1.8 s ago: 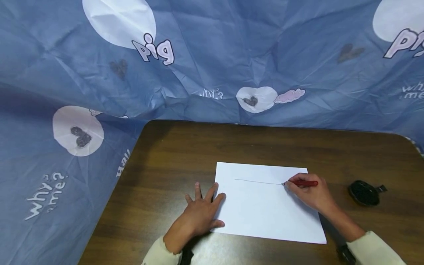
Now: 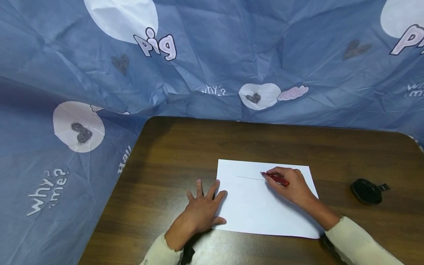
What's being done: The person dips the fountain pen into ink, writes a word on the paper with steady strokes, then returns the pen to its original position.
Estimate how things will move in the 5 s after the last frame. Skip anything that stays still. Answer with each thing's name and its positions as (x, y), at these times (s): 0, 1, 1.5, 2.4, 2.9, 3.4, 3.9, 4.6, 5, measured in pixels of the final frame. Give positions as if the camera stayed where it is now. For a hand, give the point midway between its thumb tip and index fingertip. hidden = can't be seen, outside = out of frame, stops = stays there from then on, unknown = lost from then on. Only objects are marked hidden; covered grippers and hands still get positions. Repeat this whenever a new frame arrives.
red fountain pen: (276, 179) (275, 180) (276, 181) (275, 182) (274, 184) (273, 186) (271, 190) (266, 197) (262, 201)
right hand: (261, 173) (261, 175) (260, 176) (260, 177) (259, 179) (258, 181) (255, 184) (250, 191) (247, 196)

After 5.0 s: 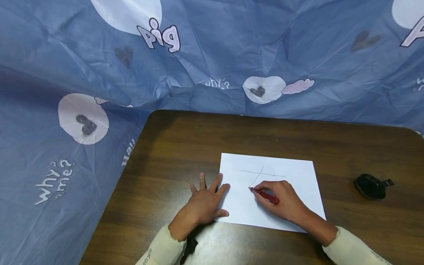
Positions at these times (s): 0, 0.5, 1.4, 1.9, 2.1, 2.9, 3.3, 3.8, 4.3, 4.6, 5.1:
red fountain pen: (264, 195) (259, 201) (265, 189) (277, 180) (277, 180) (276, 181) (277, 184) (279, 187) (283, 191) (285, 193) (289, 197)
right hand: (249, 190) (244, 195) (251, 183) (261, 175) (261, 175) (261, 176) (261, 179) (263, 181) (266, 185) (268, 187) (272, 191)

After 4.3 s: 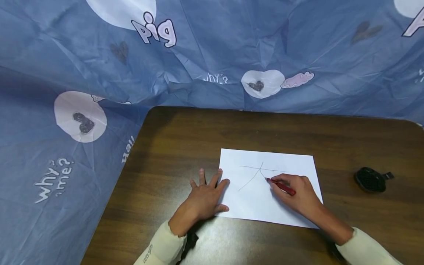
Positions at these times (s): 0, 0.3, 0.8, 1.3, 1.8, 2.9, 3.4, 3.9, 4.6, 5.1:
red fountain pen: (282, 186) (284, 188) (288, 192) (293, 195) (301, 201) (310, 206) (311, 205) (312, 203) (313, 204) (327, 201)
right hand: (265, 181) (267, 182) (271, 186) (275, 189) (281, 193) (289, 198) (290, 196) (292, 192) (293, 194) (306, 191)

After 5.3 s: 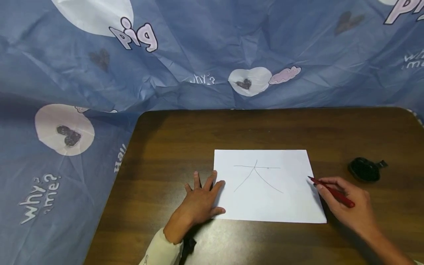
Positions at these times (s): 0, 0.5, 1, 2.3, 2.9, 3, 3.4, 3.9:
red fountain pen: (332, 191) (359, 189) (382, 180) (393, 178) (382, 176) (382, 177) (383, 178) hidden
right hand: (311, 182) (339, 178) (362, 170) (396, 181) (387, 186) (384, 187) (381, 189) unknown

